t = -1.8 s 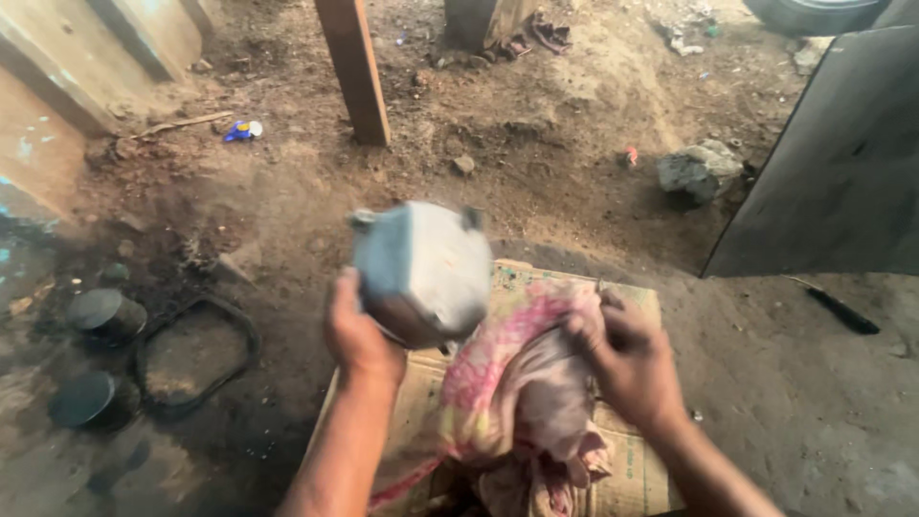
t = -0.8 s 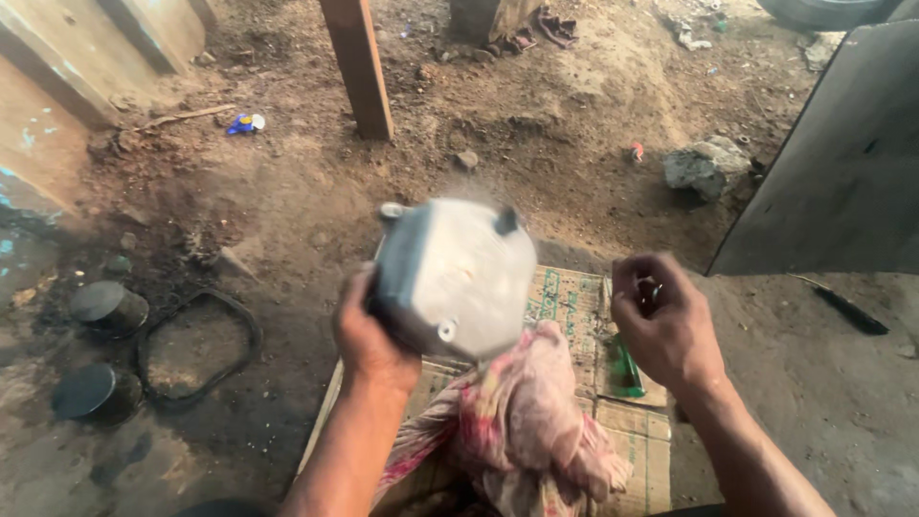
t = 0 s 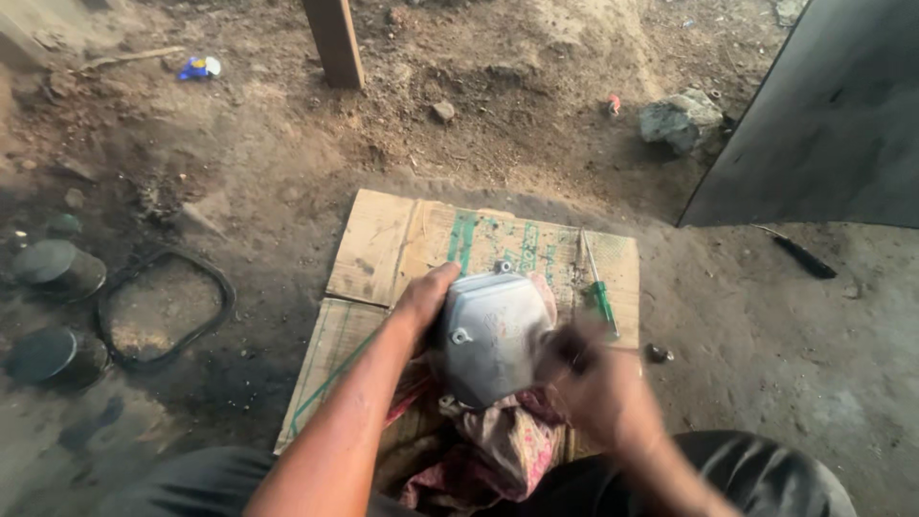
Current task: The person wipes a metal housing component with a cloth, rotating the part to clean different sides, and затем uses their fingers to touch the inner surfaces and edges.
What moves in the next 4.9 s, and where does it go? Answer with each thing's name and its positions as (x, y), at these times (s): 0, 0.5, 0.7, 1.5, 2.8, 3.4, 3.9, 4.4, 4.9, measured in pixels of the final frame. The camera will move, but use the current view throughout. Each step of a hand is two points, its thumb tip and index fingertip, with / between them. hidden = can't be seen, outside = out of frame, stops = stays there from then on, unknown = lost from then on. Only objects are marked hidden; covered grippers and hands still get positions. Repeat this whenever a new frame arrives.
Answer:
silver metal housing cover: (494, 339) (493, 333) (492, 335) (492, 340) (494, 333) (488, 331) (480, 324) (489, 325) (490, 327)
pink patterned cloth: (491, 451) (491, 451) (491, 451) (491, 451) (491, 451) (491, 451) (491, 451) (491, 451) (468, 418)
small brown sandpaper piece: (563, 349) (511, 350) (507, 304) hidden hidden hidden hidden hidden hidden
left hand: (450, 265)/(465, 286) (452, 255)/(458, 281) (452, 260)/(458, 289) (454, 277)/(454, 285) (451, 277)/(452, 286) (444, 273)/(447, 292) (431, 256)/(427, 271) (463, 317)/(456, 329) (521, 465)/(514, 471)
right hand: (540, 360)/(545, 338) (501, 355)/(509, 337) (498, 302)/(505, 296) (500, 309)/(507, 305) (497, 354)/(498, 344) (484, 360)/(487, 333) (503, 351)/(495, 318) (563, 356)/(573, 347) (512, 413)/(512, 414)

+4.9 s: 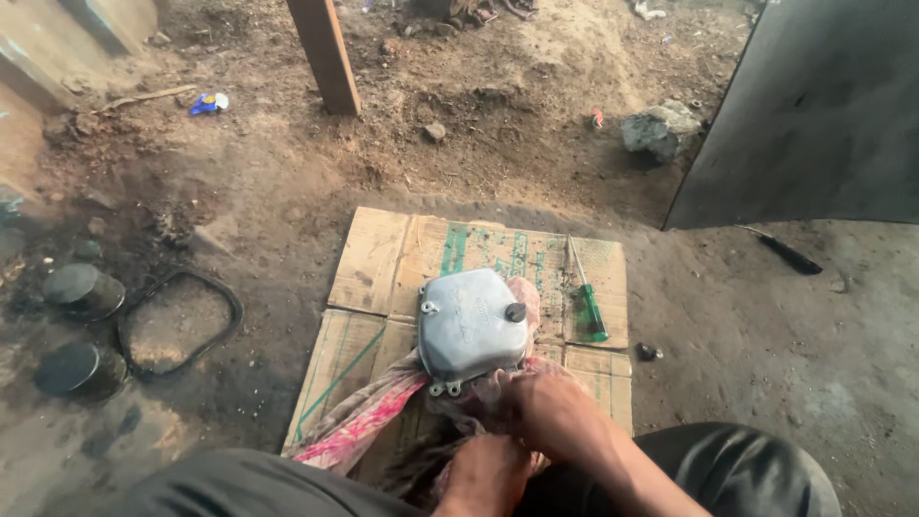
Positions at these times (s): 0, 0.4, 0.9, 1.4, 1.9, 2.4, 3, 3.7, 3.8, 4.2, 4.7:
pink patterned cloth: (459, 409) (460, 419) (481, 422) stops
small brown sandpaper piece: hidden hidden hidden (498, 284) (484, 275) (478, 274) (472, 272) (479, 276) hidden hidden hidden
left hand: (517, 460)/(512, 467) (523, 468)/(519, 450) (468, 370)/(445, 268) (469, 370)/(447, 260) (465, 367)/(444, 262) (465, 366)/(441, 260) (464, 368)/(441, 262) (464, 369)/(429, 264) stops
right hand: (499, 403)/(501, 406) (503, 426)/(512, 399) (518, 279)/(511, 272) (498, 277)/(492, 267) (478, 276)/(471, 264) (473, 287)/(468, 279) (469, 284)/(460, 279) (471, 283)/(464, 276) (472, 292)/(463, 283) (468, 276)/(461, 272) (477, 294)/(471, 284)

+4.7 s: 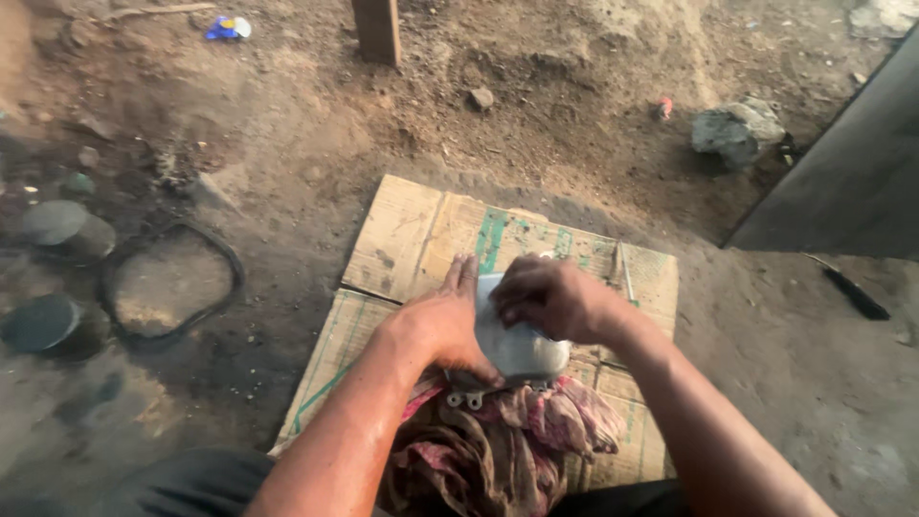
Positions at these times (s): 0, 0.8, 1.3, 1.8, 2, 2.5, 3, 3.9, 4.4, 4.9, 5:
silver metal housing cover: (514, 333) (511, 323) (512, 322) (509, 333) (515, 335) (513, 340) (514, 340) (513, 341) (510, 346) (497, 326) (493, 324)
right hand: (517, 301)/(510, 287) (530, 295)/(525, 293) (535, 296)/(530, 294) (500, 297)/(491, 279) (508, 300)/(501, 275) (489, 315)/(496, 298) (492, 327)/(500, 309) (511, 287)/(508, 273) (501, 325)/(480, 288) (511, 318)/(512, 297) (507, 325)/(514, 301)

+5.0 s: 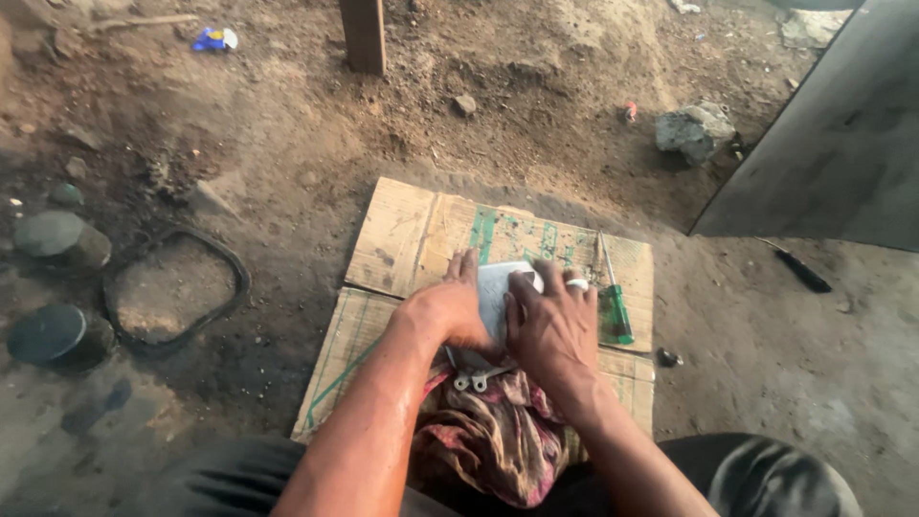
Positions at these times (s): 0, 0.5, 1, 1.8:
right hand: (511, 304)/(516, 283) (501, 325)/(499, 285) (471, 336)/(485, 278) (501, 308)/(496, 269)

